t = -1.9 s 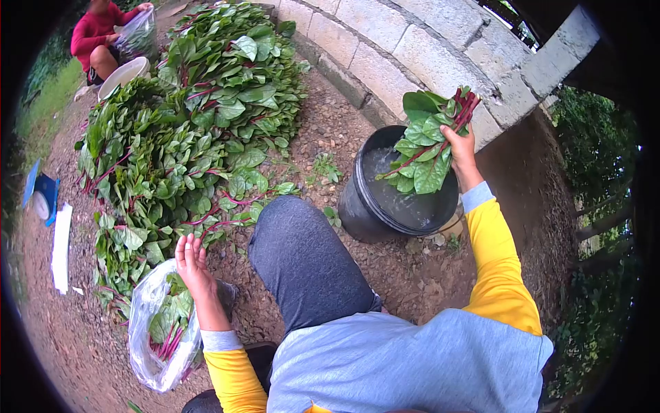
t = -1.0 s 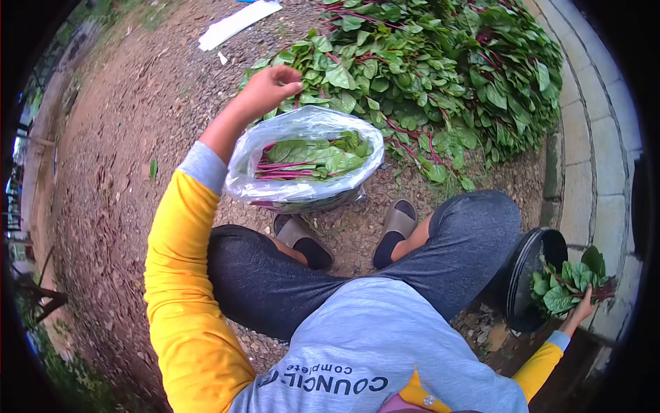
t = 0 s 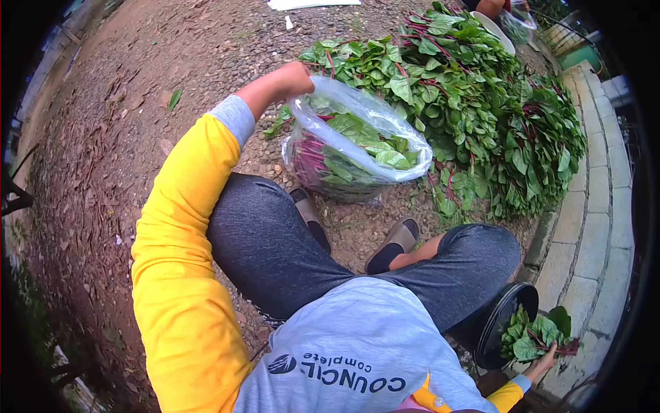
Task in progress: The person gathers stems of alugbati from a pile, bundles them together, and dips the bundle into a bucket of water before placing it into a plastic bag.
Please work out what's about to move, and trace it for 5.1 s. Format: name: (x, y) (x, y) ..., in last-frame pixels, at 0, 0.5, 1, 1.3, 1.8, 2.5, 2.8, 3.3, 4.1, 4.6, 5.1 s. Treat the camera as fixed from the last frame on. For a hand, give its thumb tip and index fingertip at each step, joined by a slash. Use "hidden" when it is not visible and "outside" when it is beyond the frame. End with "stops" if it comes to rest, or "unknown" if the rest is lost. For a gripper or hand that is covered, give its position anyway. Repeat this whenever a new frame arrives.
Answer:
large bundle of red-stemmed alugbati: (537, 337) (538, 336) (567, 314) (583, 171) (446, 73) (384, 93) (370, 131) (360, 145) (357, 152) (379, 144) (375, 146)
clear plastic bag of greens: (354, 141) (348, 141) (356, 143) (361, 146) (346, 137) (326, 137) (323, 131) (339, 121) (371, 129) (365, 140) (363, 137)
left hand: (311, 90)/(310, 85) (295, 84)/(300, 78) (315, 85)/(298, 90) (337, 96)/(317, 92) (325, 79)/(319, 87) (329, 70)/(337, 76) (329, 70)/(337, 77) (335, 70)/(341, 79) (373, 114)/(384, 101) (374, 144)/(373, 110) (366, 148)/(365, 118)
right hand: (557, 340)/(557, 341) (555, 338)/(562, 339) (583, 318)/(591, 320) (615, 185)/(615, 175) (468, 56)/(457, 31) (402, 85)/(371, 55) (384, 124)/(354, 114) (349, 132)/(327, 114) (351, 127)/(355, 109) (414, 114)/(413, 115) (403, 129)/(403, 130)

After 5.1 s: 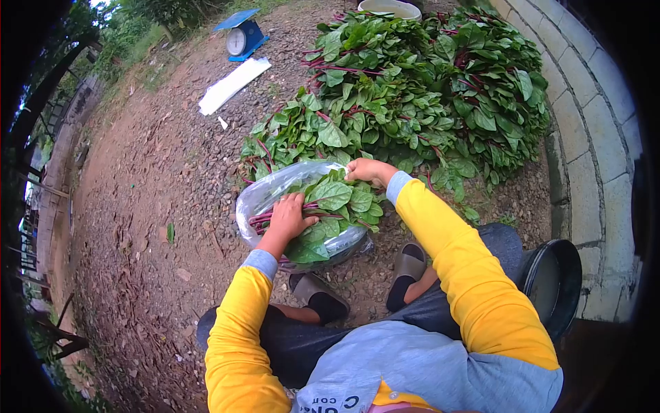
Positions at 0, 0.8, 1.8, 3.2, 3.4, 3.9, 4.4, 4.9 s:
large bundle of red-stemmed alugbati: (328, 210) (324, 209) (320, 197) (311, 208) (315, 215) (272, 225) (248, 235) (254, 212)
clear plastic bag of greens: (304, 217) (311, 218) (280, 224) (311, 211) (317, 213) (270, 218) (251, 234) (259, 224)
left hand: (316, 220)/(302, 195) (316, 226)/(301, 190) (243, 204)/(246, 204) (258, 212)/(242, 199) (277, 210)/(263, 213) (194, 226)/(198, 237) (184, 263)/(188, 273) (232, 207)/(217, 188)
right hand: (343, 179)/(345, 179) (357, 155)/(364, 141) (291, 214)/(265, 209) (344, 165)/(345, 132) (361, 198)/(364, 190) (302, 165)/(302, 163) (272, 180)/(273, 180) (387, 157)/(388, 162)

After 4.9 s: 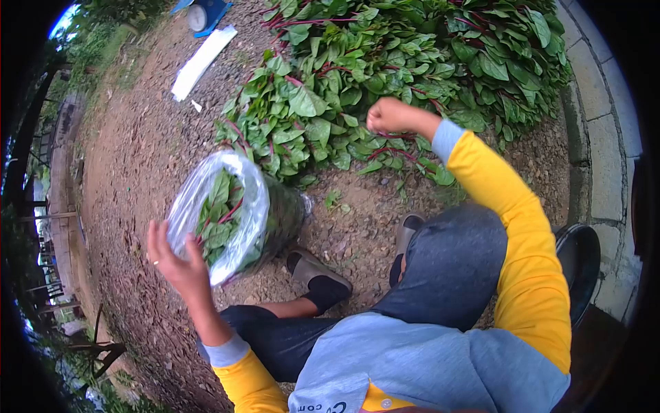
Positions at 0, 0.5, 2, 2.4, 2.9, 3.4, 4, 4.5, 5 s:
small bunch of red-stemmed alugbati: (387, 157) (385, 154) (367, 178) (373, 175) (376, 181) (376, 175) (369, 184) (369, 183) (371, 179)
left hand: (187, 236)/(165, 222) (387, 184)/(390, 178) (369, 166)/(371, 167) (369, 169)/(374, 167) (369, 169)/(370, 166) (377, 166)/(375, 162) (359, 176)/(360, 173) (362, 174)/(359, 171) (365, 172)/(364, 168)
right hand: (370, 125)/(372, 129) (393, 149)/(391, 144) (393, 145)/(392, 142) (380, 179)/(378, 174) (439, 176)/(439, 170) (392, 167)/(389, 162) (378, 137)/(380, 136) (388, 141)/(388, 140) (377, 164)/(374, 162)

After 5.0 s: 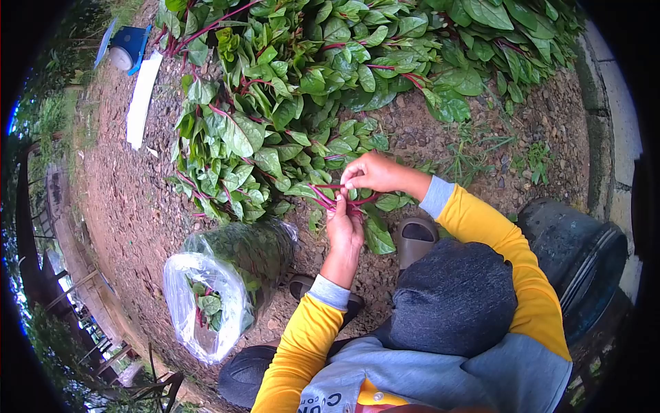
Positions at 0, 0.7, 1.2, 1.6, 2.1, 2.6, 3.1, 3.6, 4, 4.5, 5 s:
small bunch of red-stemmed alugbati: (349, 201) (341, 204) (341, 214) (346, 219) (345, 222) (352, 225) (343, 222) (342, 221) (346, 223) (344, 223) (326, 229)
left hand: (338, 195)/(337, 187) (329, 197)/(334, 190) (330, 206)/(333, 202) (331, 210)/(335, 207) (330, 213)/(332, 210) (337, 216)/(339, 212) (331, 214)/(334, 210) (330, 215)/(332, 210) (334, 217)/(335, 210) (341, 218)/(345, 204) (300, 231)/(308, 223)
right hand: (347, 189)/(344, 185) (344, 200)/(340, 195) (258, 100)/(215, 58) (280, 65)/(255, 56) (318, 96)/(289, 81) (424, 172)/(411, 138) (350, 185)/(352, 184) (349, 176)/(350, 168) (373, 161)/(371, 151) (352, 222)/(348, 214) (329, 184)/(332, 179)

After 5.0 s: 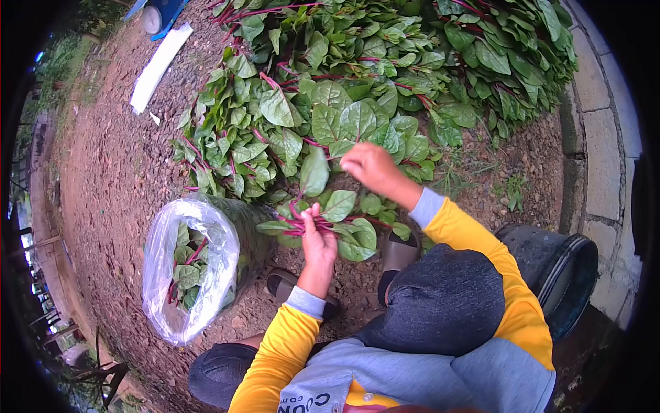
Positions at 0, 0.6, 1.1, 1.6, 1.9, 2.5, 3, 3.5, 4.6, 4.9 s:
small bunch of red-stemmed alugbati: (326, 216) (328, 222) (334, 217) (339, 212) stops
left hand: (301, 214)/(310, 208) (313, 209)/(315, 205) (321, 203)/(325, 198) (327, 199)/(328, 194) (327, 200)/(328, 195) (333, 198)/(337, 191) (316, 206)/(325, 200) (320, 204)/(325, 198) (332, 199)/(330, 193) (332, 200)/(329, 194)
right hand: (345, 168)/(347, 165) (359, 160)/(356, 151) (373, 168)/(374, 158) (386, 153)/(385, 145) (417, 119)/(418, 116) (344, 211)/(345, 204) (379, 162)/(379, 162) (383, 161)/(376, 157) (354, 196)/(348, 197) (352, 205)/(348, 207)

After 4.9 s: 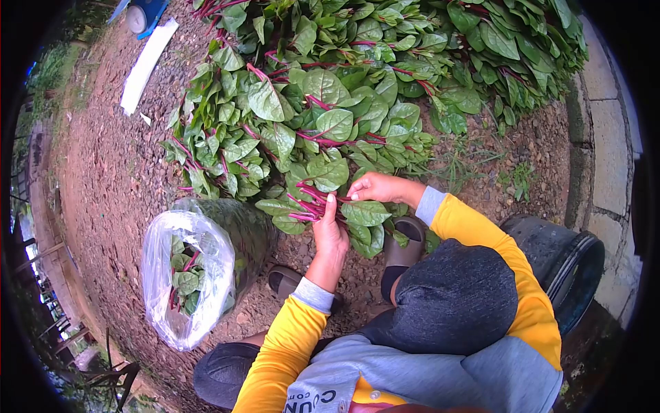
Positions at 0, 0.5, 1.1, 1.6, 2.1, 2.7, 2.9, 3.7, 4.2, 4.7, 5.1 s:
right hand: (351, 200)/(347, 202) (342, 152)/(342, 146) (351, 162)/(352, 155) (350, 174)/(351, 171) (342, 180)/(341, 176) (359, 119)/(363, 115) (373, 122)/(376, 115) (370, 142)/(364, 138) (385, 128)/(388, 121) (350, 198)/(372, 198) (346, 200)/(362, 195)

